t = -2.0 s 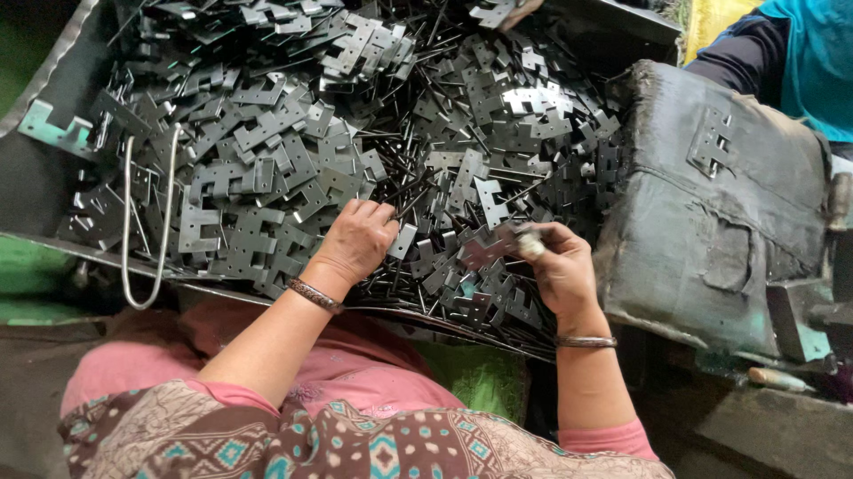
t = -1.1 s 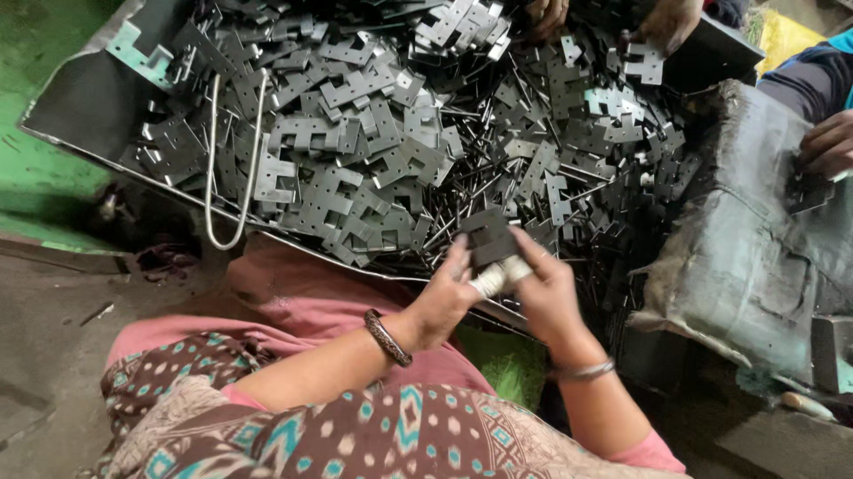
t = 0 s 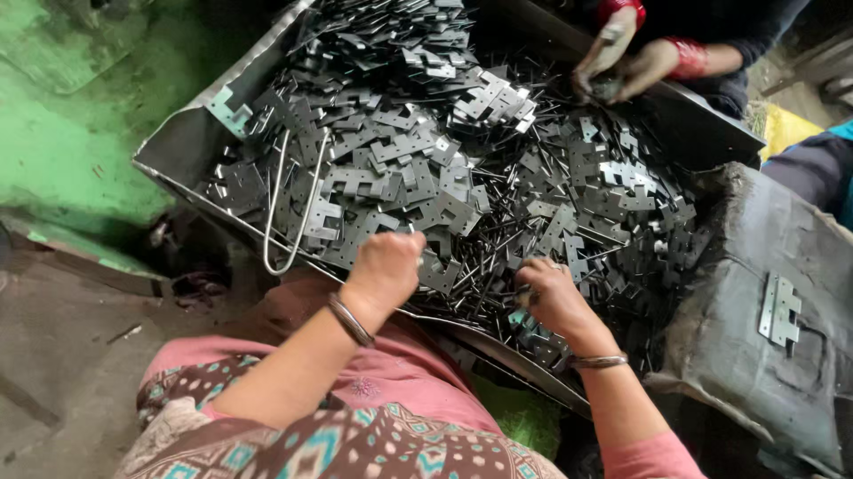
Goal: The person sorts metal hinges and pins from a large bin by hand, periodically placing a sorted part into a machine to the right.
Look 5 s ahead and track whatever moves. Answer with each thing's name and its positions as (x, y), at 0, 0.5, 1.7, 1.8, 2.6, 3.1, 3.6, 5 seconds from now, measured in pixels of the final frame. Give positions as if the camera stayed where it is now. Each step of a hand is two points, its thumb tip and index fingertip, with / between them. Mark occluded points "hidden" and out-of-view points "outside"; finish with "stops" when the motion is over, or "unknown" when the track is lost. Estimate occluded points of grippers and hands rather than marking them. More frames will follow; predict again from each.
notched steel hinge leaf: (427, 238) (430, 215) (411, 275) (425, 289) (455, 282) (624, 316) (799, 350) (799, 350)
notched steel hinge leaf: (528, 293) (601, 293) (538, 277) (536, 274) (467, 284) (637, 321) (817, 360) (817, 360)
notched steel hinge leaf: hidden hidden hidden hidden hidden hidden (432, 233) (478, 274)
left hand: (410, 250)/(415, 250) (447, 246)/(464, 215) (434, 282)/(446, 234) (448, 300)/(457, 261) (457, 302)/(470, 285) (354, 263)/(367, 257) (400, 236)/(409, 225) (472, 286)/(490, 285)
right hand: (540, 301)/(519, 281) (644, 266)/(602, 246) (527, 282)/(533, 248) (526, 277)/(532, 246) (486, 318)/(480, 267) outside (534, 295)/(543, 255) (483, 318)/(487, 282)

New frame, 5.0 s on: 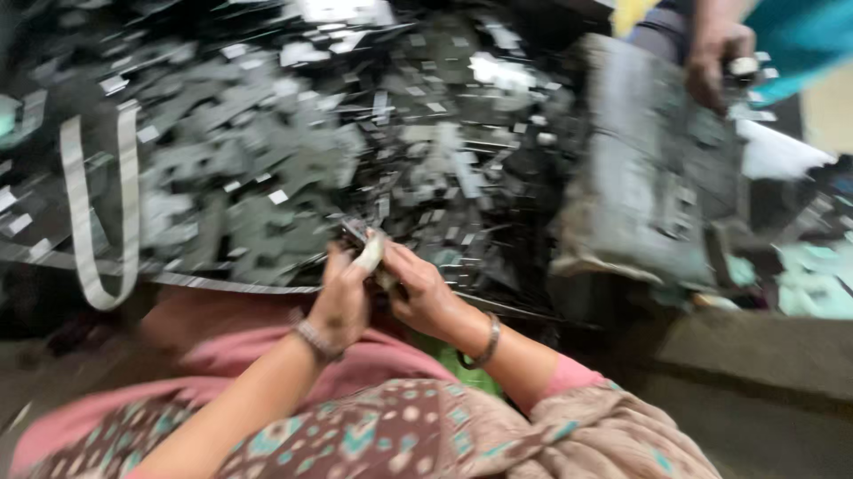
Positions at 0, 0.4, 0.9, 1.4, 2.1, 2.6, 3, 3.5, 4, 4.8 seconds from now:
notched steel hinge leaf: (352, 233) (489, 209) (631, 185) (631, 185) hidden hidden hidden hidden hidden hidden
notched steel hinge leaf: hidden hidden (328, 216) (367, 199) (379, 237) (558, 170) (640, 183) (642, 200) (642, 200) hidden
notched steel hinge leaf: hidden hidden (452, 264) (494, 222) (411, 223) (558, 184) (604, 191) (655, 198) (655, 198) hidden
notched steel hinge leaf: hidden hidden hidden hidden hidden hidden hidden (309, 250) (305, 197) (369, 236)
notched steel hinge leaf: hidden hidden hidden hidden hidden hidden hidden (471, 178) (490, 210) (380, 247)
left hand: (364, 243)/(384, 236) (339, 264)/(345, 207) (334, 222)/(328, 200) (380, 232)/(392, 208) (385, 220)/(401, 218) (269, 283)/(272, 265) (260, 257)/(272, 256) (321, 252)/(325, 246) (333, 197)/(312, 191) (350, 200)/(385, 207)
right hand: (381, 274)/(370, 236) (653, 185)/(675, 152) (458, 287)/(454, 259) (484, 226)/(485, 217) (419, 241)/(420, 202) (560, 195)/(553, 180) (643, 186)/(659, 162) (473, 195)/(479, 174) (478, 198)/(470, 186) (392, 273)/(381, 229)

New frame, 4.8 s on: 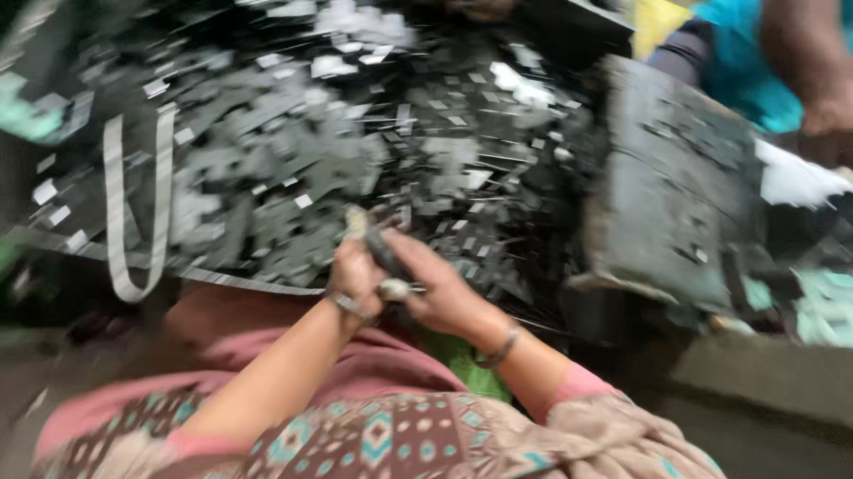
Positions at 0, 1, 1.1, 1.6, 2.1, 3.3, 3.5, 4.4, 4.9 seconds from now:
notched steel hinge leaf: (378, 249) (659, 214) (659, 214) (659, 214) (659, 214) (659, 214) (659, 214) hidden hidden
notched steel hinge leaf: (389, 259) (686, 224) (686, 224) (686, 224) (686, 224) (686, 224) hidden hidden hidden
notched steel hinge leaf: hidden (350, 211) (330, 212) (360, 263) (290, 231) (637, 183) (689, 246) (634, 195) hidden
notched steel hinge leaf: hidden hidden hidden (456, 247) (447, 242) (636, 192) (693, 251) (651, 201) hidden
notched steel hinge leaf: hidden hidden hidden hidden hidden hidden (351, 248) (392, 259) (275, 224)
notched steel hinge leaf: hidden hidden hidden hidden hidden hidden hidden (472, 225) (501, 218)
left hand: (362, 214)/(395, 221) (366, 222)/(369, 205) (303, 189)/(305, 181) (352, 270)/(339, 269) (313, 220)/(318, 211) (333, 265)/(334, 237) (336, 250)/(348, 236) (373, 260)/(370, 261) (292, 202)/(288, 197)
right hand: (399, 284)/(389, 242) (551, 217)/(551, 192) (474, 266)/(454, 230) (468, 248)/(466, 233) (451, 242)/(447, 220) (631, 211)/(655, 172) (677, 209)/(707, 171) (463, 285)/(453, 251) (512, 195)/(505, 181)

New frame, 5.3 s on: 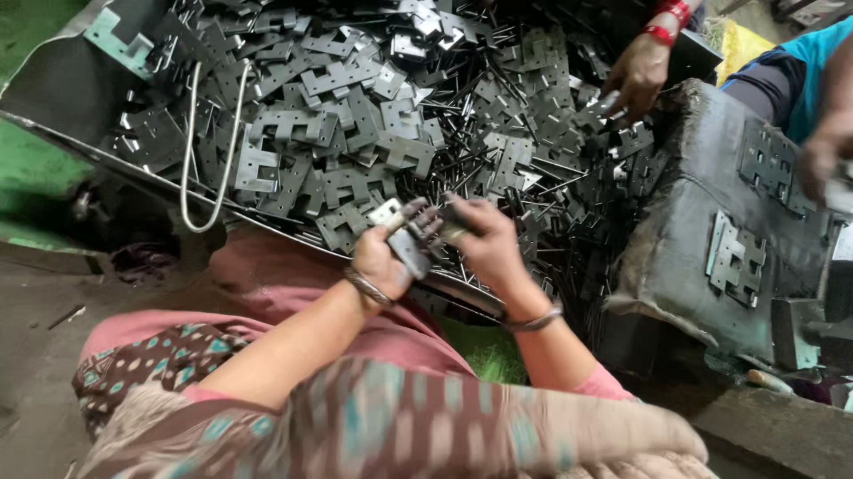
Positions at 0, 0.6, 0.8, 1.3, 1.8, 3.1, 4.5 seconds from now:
notched steel hinge leaf: (401, 239) (538, 214) (698, 213) (718, 235) (735, 255) hidden hidden
notched steel hinge leaf: (456, 218) (540, 246) (698, 229) (727, 247) (752, 263) hidden hidden
notched steel hinge leaf: hidden hidden hidden (387, 243) hidden (414, 216) (728, 263)
notched steel hinge leaf: hidden hidden hidden hidden (539, 257) (541, 218) (745, 269)
left hand: (396, 214)/(415, 209) (371, 232)/(374, 203) (365, 234)/(374, 206) (378, 248)/(408, 210) (393, 237)/(395, 240) (406, 232)/(408, 220) (392, 230)/(391, 231)
right hand: (448, 233)/(448, 200) (553, 238)/(542, 210) (694, 230)/(719, 205) (719, 267)/(760, 227) (544, 266)/(561, 232) (541, 242)/(546, 212) (642, 241)/(664, 219)

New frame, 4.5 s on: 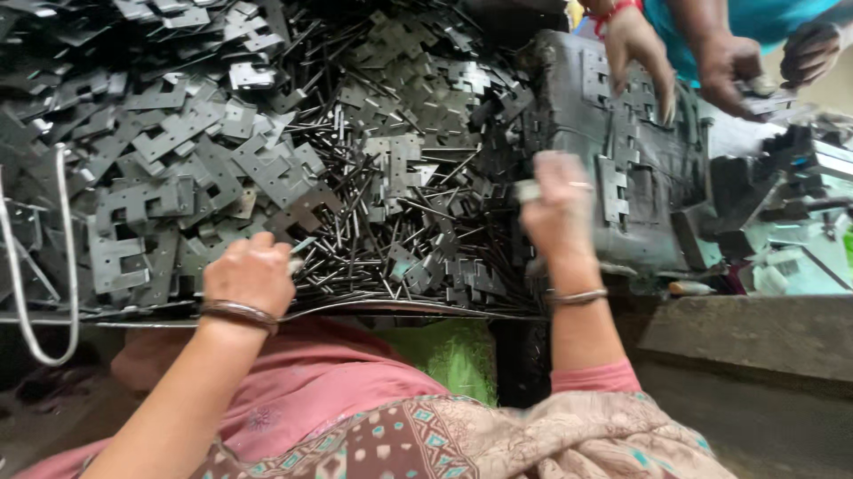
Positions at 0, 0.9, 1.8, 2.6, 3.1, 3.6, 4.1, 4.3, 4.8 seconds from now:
notched steel hinge leaf: hidden (230, 227) (266, 259) (651, 225) (642, 185) stops
notched steel hinge leaf: hidden (425, 198) (409, 214) (564, 197) (650, 187) stops
notched steel hinge leaf: hidden hidden hidden hidden hidden (158, 207) (324, 244) (319, 239) (309, 250)
notched steel hinge leaf: hidden hidden hidden hidden hidden (391, 145) (464, 188) (459, 201) (320, 229)
left hand: (279, 262)/(279, 262) (248, 234)/(255, 190) (290, 252)/(296, 237) (316, 236)/(324, 200) (336, 254)/(334, 254) (176, 214)/(81, 139) (309, 236)/(309, 239) (301, 236)/(301, 228) (289, 227)/(318, 219)
right hand: (527, 189)/(538, 162) (422, 195)/(422, 179) (412, 213)/(404, 182) (648, 180)/(667, 145) (441, 189)/(455, 159) (402, 151)/(407, 132) (468, 161)/(460, 154) (489, 167)/(454, 168) (344, 247)/(319, 202)

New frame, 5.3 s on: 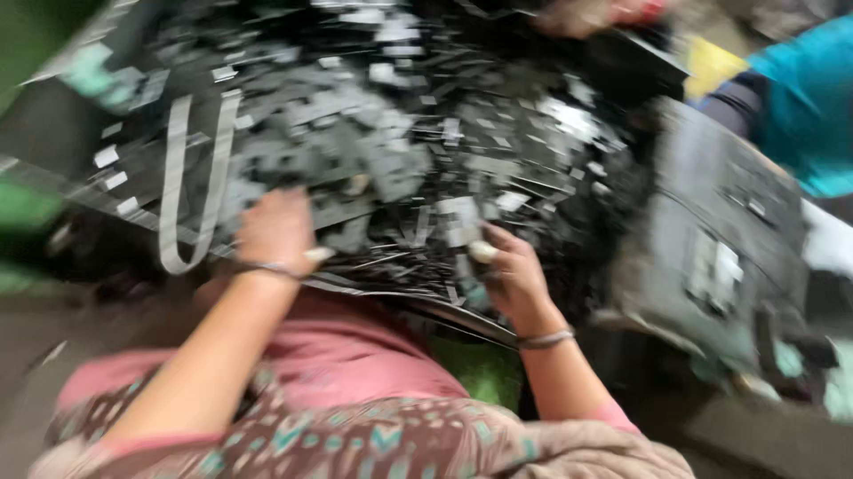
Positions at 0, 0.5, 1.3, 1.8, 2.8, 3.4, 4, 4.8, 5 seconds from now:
notched steel hinge leaf: (460, 221) (629, 222) (686, 253) hidden hidden hidden hidden hidden hidden
notched steel hinge leaf: (469, 246) (629, 237) (704, 261) hidden hidden hidden hidden hidden hidden
notched steel hinge leaf: hidden hidden (320, 195) (376, 251) (382, 250) (541, 249) (674, 249) stops
notched steel hinge leaf: hidden hidden hidden (487, 273) (392, 259) (552, 255) (686, 252) stops
notched steel hinge leaf: hidden hidden hidden hidden hidden (374, 235) (374, 235) (329, 225) (301, 201)
notched steel hinge leaf: hidden hidden hidden hidden hidden (481, 206) (477, 197) (488, 206) (435, 162)
left hand: (325, 250)/(296, 198) (340, 220)/(359, 193) (300, 170)/(318, 156) (358, 257)/(359, 252) (386, 231)/(403, 231) (354, 244)/(354, 210) (363, 263)/(337, 218) (345, 228)/(346, 218) (298, 197)/(293, 181)
right hand: (475, 246)/(468, 219) (628, 250)/(635, 225) (507, 271)/(508, 242) (501, 284)/(499, 268) (398, 264)/(392, 220) (688, 261)/(720, 218) (479, 252)/(468, 215) (497, 204)/(498, 183) (431, 163)/(432, 144)

